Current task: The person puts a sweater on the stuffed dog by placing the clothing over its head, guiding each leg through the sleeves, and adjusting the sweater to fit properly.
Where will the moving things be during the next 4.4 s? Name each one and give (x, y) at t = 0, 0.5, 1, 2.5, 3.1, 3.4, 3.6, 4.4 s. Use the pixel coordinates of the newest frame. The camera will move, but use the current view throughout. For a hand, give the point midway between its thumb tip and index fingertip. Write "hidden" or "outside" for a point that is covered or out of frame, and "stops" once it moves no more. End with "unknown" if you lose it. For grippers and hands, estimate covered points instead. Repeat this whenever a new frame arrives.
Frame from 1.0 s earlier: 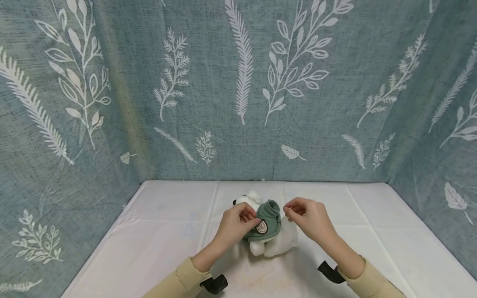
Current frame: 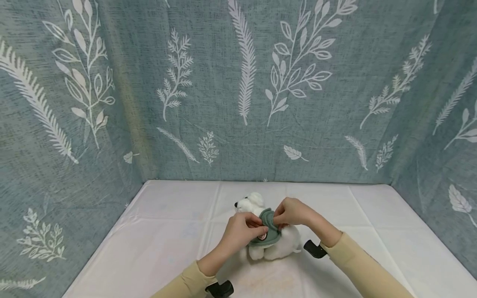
left hand: (256, 224) (258, 224) (257, 224) (253, 236) (261, 225) (259, 226) (257, 227) (254, 230)

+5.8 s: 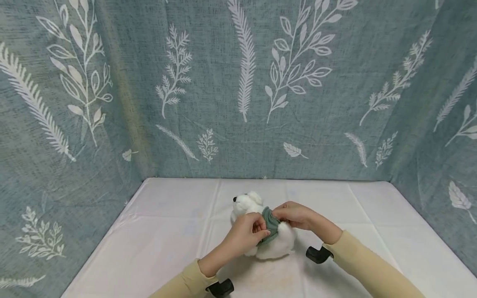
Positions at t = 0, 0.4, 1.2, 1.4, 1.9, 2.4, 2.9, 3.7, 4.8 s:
green dog sweater: (269, 223) (269, 224) (267, 225) (265, 226) (259, 226) (255, 228) stops
left hand: (257, 230) (257, 228) (252, 234) (247, 235) (243, 230) (251, 211) (253, 212) (239, 209) (253, 207)
right hand: (266, 217) (269, 217) (267, 216) (269, 217) (270, 216) (269, 219) (263, 223) stops

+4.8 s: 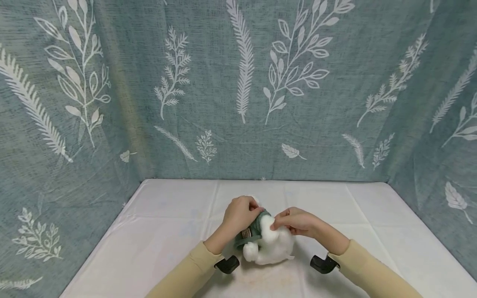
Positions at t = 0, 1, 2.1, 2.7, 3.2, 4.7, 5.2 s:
white stuffed dog: (265, 235) (261, 232) (266, 222) (266, 224) (267, 228) (265, 232) (268, 233)
green dog sweater: (251, 230) (248, 228) (265, 212) (266, 214) (266, 216) (264, 222) (262, 224)
left hand: (251, 208) (228, 233) (244, 207) (245, 207) (244, 207) (255, 226) (243, 219)
right hand: (261, 225) (258, 211) (271, 210) (270, 218) (271, 221) (258, 211) (265, 213)

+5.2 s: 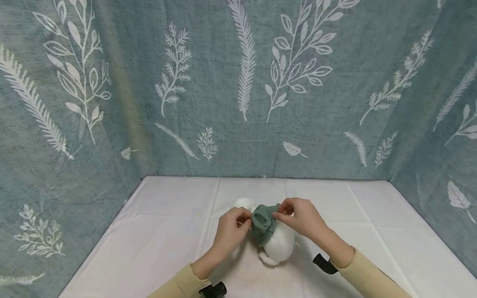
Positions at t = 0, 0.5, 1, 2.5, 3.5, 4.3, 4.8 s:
left hand: (243, 218) (246, 212) (248, 211) (257, 217) stops
right hand: (266, 211) (271, 209) (270, 208) (265, 215) (263, 215) (277, 221) (265, 214)

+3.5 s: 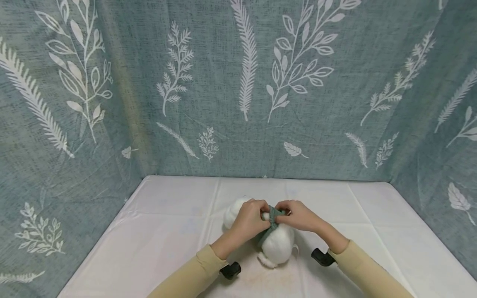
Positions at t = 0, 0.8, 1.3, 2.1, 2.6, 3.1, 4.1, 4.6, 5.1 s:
green dog sweater: (272, 221) (271, 222) (271, 221) (270, 222) (271, 222) (272, 220) (261, 230) stops
left hand: (259, 215) (257, 216) (258, 214) (255, 216) (258, 215) (259, 216) (251, 212) (243, 212) (237, 225)
right hand: (263, 215) (278, 221) (266, 214) (274, 223) (267, 217) (265, 219) (268, 229) (269, 207) unknown

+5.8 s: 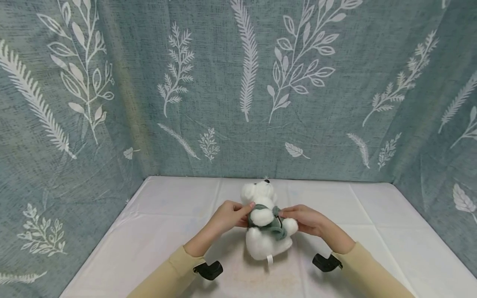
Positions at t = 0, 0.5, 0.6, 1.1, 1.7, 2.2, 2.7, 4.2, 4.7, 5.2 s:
white stuffed dog: (266, 221) (267, 208) (267, 206) (268, 201) (262, 209) (260, 210) (261, 211) (257, 213) stops
green dog sweater: (271, 224) (270, 218) (270, 217) (268, 218) (264, 224) (263, 225) (264, 225) (257, 219) (257, 219) (261, 220)
left hand: (244, 207) (249, 205) (249, 205) (249, 202) (244, 208) (237, 210) (244, 186) (234, 183) (242, 181) (244, 184)
right hand: (268, 211) (268, 205) (268, 204) (269, 203) (267, 213) (266, 215) (262, 187) (268, 207) (262, 217) (271, 221)

